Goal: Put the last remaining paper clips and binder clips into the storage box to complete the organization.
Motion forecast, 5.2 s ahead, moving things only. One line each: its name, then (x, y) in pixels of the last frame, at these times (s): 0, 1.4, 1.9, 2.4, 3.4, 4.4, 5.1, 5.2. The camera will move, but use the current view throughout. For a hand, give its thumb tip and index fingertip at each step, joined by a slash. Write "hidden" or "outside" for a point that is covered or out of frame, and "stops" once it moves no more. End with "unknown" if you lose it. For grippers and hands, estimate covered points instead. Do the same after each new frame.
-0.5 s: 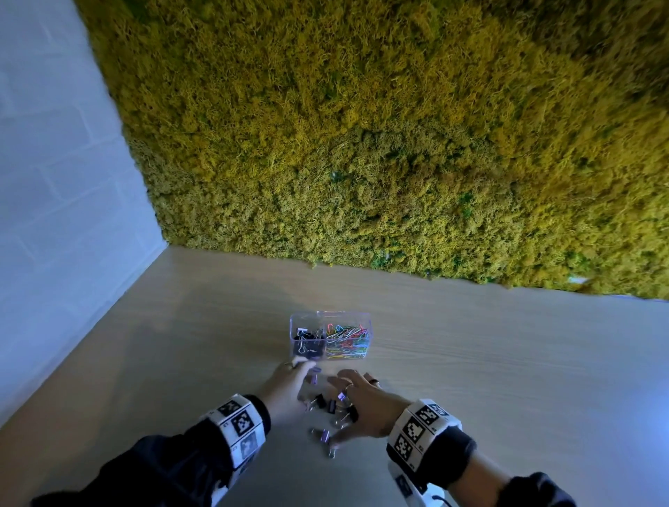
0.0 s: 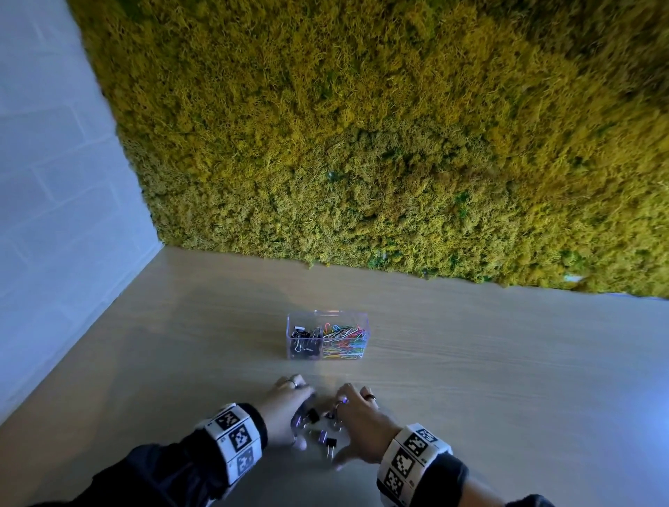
bunch of black binder clips: (319, 417) (322, 366) (254, 364) (253, 365) (282, 374) (306, 330) stops
large black binder clip: (328, 444) (328, 444) (328, 444) (328, 444) (328, 444) (328, 444) (334, 420) (342, 417)
left hand: (307, 443)/(313, 394) (320, 368)/(337, 374) (267, 344)/(287, 348) (275, 350)/(287, 349) (287, 364)/(310, 363) (277, 328)/(285, 313) (289, 405)/(302, 396) (283, 409)/(298, 394)
right hand: (334, 468)/(329, 409) (308, 377)/(304, 372) (300, 403)/(307, 394) (336, 357)/(335, 363) (308, 364)/(306, 356) (346, 325)/(341, 320) (331, 431)/(321, 422) (336, 434)/(327, 421)

